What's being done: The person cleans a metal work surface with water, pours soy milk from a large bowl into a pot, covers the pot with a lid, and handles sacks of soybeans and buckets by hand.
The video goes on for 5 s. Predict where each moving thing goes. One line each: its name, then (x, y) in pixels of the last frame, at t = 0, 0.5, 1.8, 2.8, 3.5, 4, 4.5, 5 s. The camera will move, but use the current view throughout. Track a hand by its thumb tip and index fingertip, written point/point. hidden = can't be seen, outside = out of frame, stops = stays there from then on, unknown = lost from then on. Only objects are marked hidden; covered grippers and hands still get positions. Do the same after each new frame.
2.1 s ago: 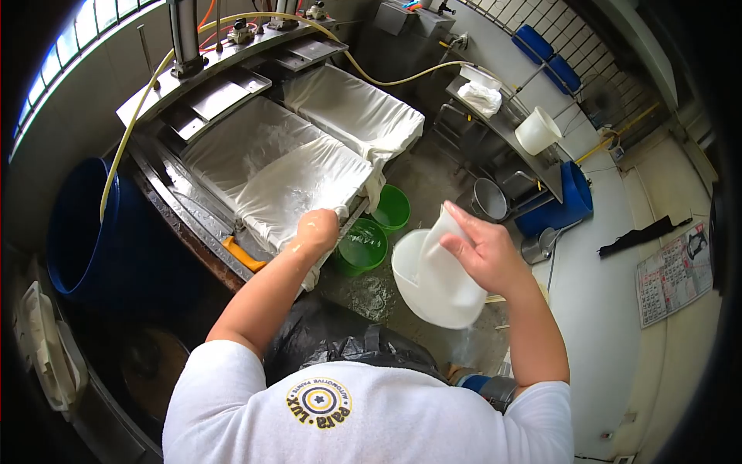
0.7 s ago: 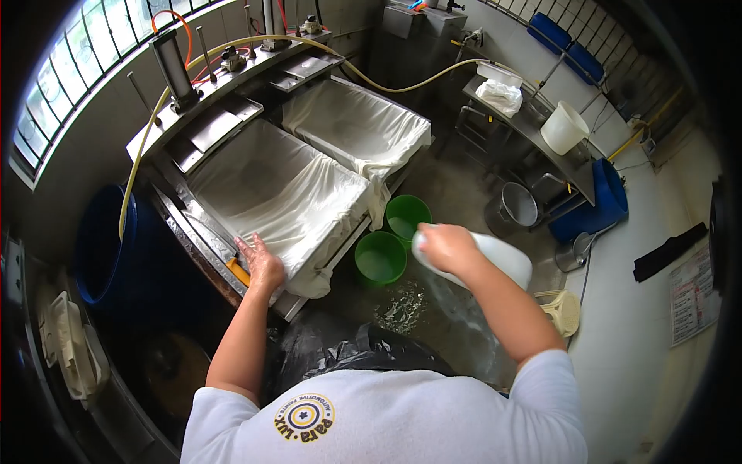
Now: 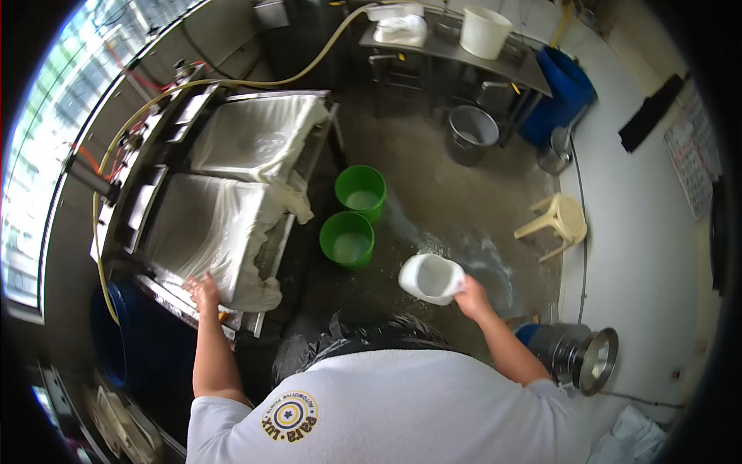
white plastic jug scoop: (431, 278) (512, 240) (605, 99) (576, 98) (576, 98) (576, 98) (562, 133) (554, 137)
left hand: (206, 273)/(188, 276) (401, 207)/(396, 199) (509, 100)/(501, 99) (505, 102)/(500, 104) (547, 80)/(543, 82) (551, 87)/(541, 73) stops
right hand: (451, 290)/(455, 278) (514, 270)/(521, 266) (612, 114)/(616, 117) (567, 106)/(565, 117) (579, 135)/(580, 140) (582, 163)/(584, 170) (549, 159)/(550, 163) (541, 153)/(540, 155)

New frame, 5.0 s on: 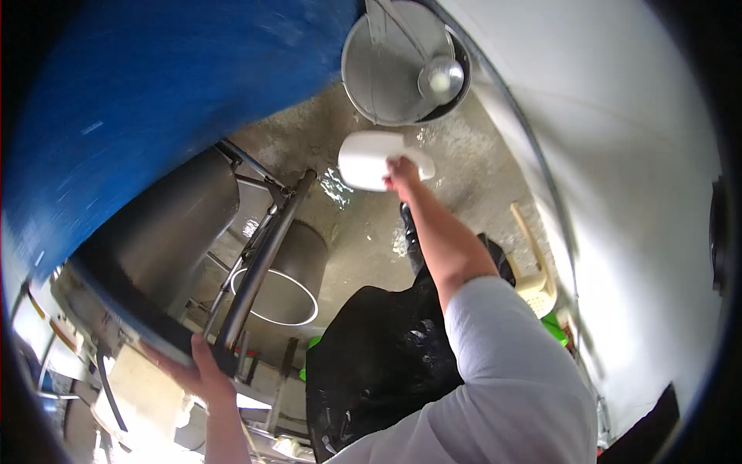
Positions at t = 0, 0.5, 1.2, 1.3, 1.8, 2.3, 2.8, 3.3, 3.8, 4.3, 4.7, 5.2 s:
large white plastic bucket: (141, 400) (141, 400) (141, 400) (139, 404) (166, 424) stops
white container with yellow lid: (72, 320) (72, 320) (72, 320) (72, 320) (72, 320) (72, 320) (72, 320) (71, 320) (69, 362) outside outside (462, 433)
left hand: (192, 337)/(145, 334) (186, 353)/(137, 350) (166, 463)/(169, 447) outside/(166, 452) (94, 368)/(99, 361) (111, 397)/(113, 389) (109, 403)/(113, 395) (108, 402)/(113, 394) (107, 400)/(111, 390) outside outside (466, 455)/(468, 447)

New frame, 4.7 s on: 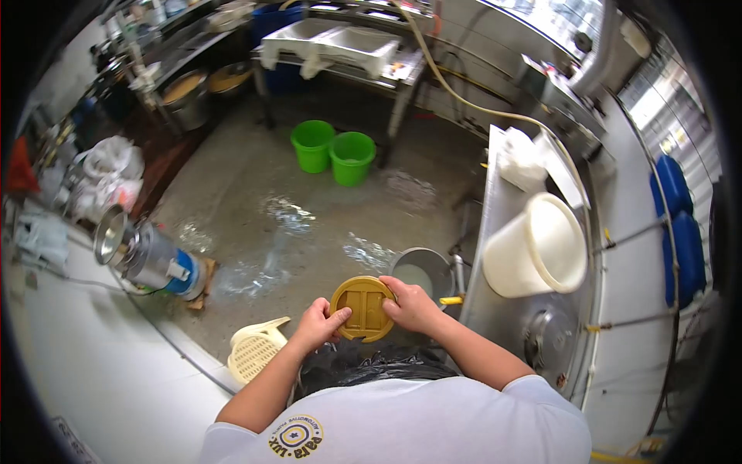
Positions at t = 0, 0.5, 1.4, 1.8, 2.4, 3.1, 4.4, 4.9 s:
white container with yellow lid: (363, 309) (236, 278) (181, 183) (181, 128) (205, 61) (222, 23) outside hidden
left hand: (349, 310)/(335, 315) (225, 283)/(229, 287) (172, 177)/(176, 182) (173, 122)/(172, 127) (196, 56)/(191, 60) (192, 45)/(191, 49) (188, 52)/(188, 55) (182, 50)/(183, 51)
right hand: (387, 301)/(382, 278) (366, 222)/(372, 216) (299, 132)/(305, 134) (245, 86)/(249, 88) (208, 42)/(211, 45) (220, 11)/(223, 11) outside outside

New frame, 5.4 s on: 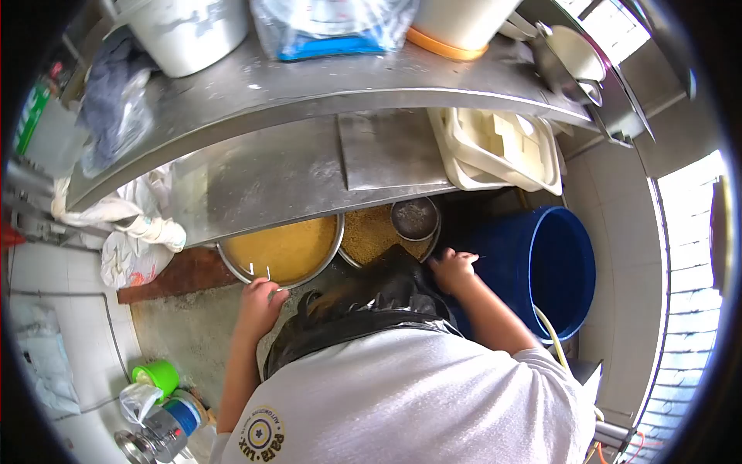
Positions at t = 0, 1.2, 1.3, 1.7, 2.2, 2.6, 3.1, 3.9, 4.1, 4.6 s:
left hand: (283, 291)/(275, 287) (274, 344)/(274, 342) (272, 350)/(270, 352) (235, 379)/(235, 381) (205, 415)/(208, 413) (182, 424)/(189, 427) (177, 437)/(186, 438) (152, 433)/(154, 429) stops
right hand: (432, 279)/(429, 270) (397, 255)/(401, 247) (380, 249)/(384, 241) (277, 294)/(280, 286) (207, 320)/(210, 313) (221, 288)/(224, 283) (117, 336)/(121, 332) (130, 420)/(132, 419) (140, 434)/(142, 438) (147, 433)/(149, 435)

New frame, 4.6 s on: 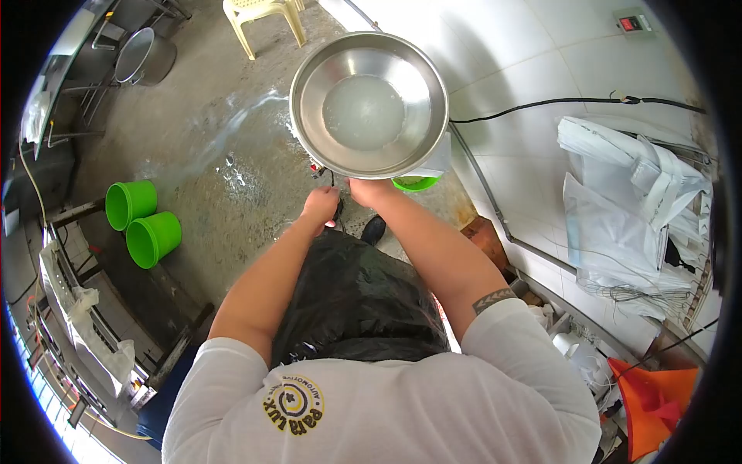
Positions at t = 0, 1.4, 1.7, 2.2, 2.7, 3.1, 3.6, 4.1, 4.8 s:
translucent white plastic bag: (438, 159) (428, 158) (415, 144) (446, 168) (397, 186) (419, 172) stops
left hand: (337, 189)/(339, 198) (374, 212)/(366, 196) (420, 167)/(420, 143) (427, 167)/(422, 135) (428, 170)/(426, 135) (425, 170)/(421, 137) (433, 204)/(443, 187) (489, 373)/(491, 365) (547, 420)/(558, 406)
right hand: (352, 179)/(350, 167) (473, 171)/(476, 170) (436, 149)/(440, 144) (484, 167)/(486, 170) (420, 176)/(419, 177) (459, 211)/(456, 213) (391, 398)/(386, 398) (392, 398)/(388, 394) (431, 403)/(420, 403)

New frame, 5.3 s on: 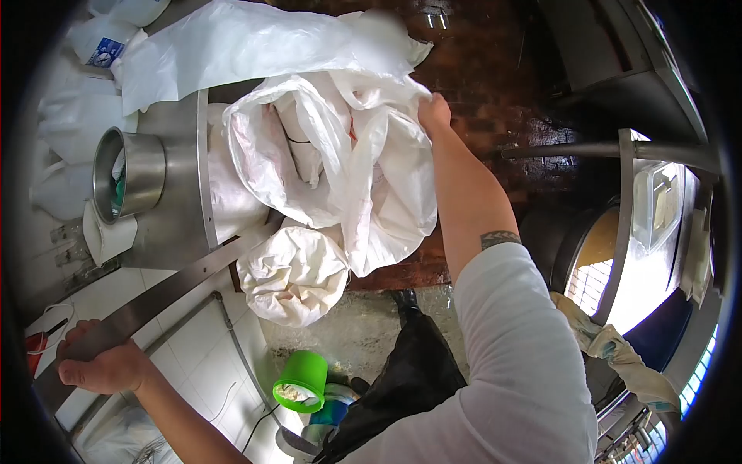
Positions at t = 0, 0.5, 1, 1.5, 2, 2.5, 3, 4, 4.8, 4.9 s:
green plastic bucket with pulp: (301, 382) (301, 382) (301, 382) (301, 382) (301, 382) (301, 382) (301, 382) (301, 382) (307, 387) (316, 394)
white sack with red print: (388, 72) (432, 88) (479, 311) (407, 428) (452, 417) (472, 435) outside (352, 463) (358, 435) (361, 435)
left hand: (62, 367)/(70, 335) (73, 323)/(75, 318) (76, 359)/(80, 328) (414, 384)/(411, 373) (414, 379)/(412, 369) (439, 421)/(438, 403) outside/(377, 462) (366, 463)/(366, 452) (354, 418)/(355, 409) (353, 416)/(353, 409)
right hand: (418, 97)/(433, 95) (521, 93)/(515, 97) (483, 317)/(484, 307) (435, 415)/(436, 407) (479, 400)/(480, 390) (484, 375)/(481, 367) (403, 455)/(413, 444) (357, 424)/(361, 414) (298, 397)/(296, 389) (304, 406)/(300, 399)

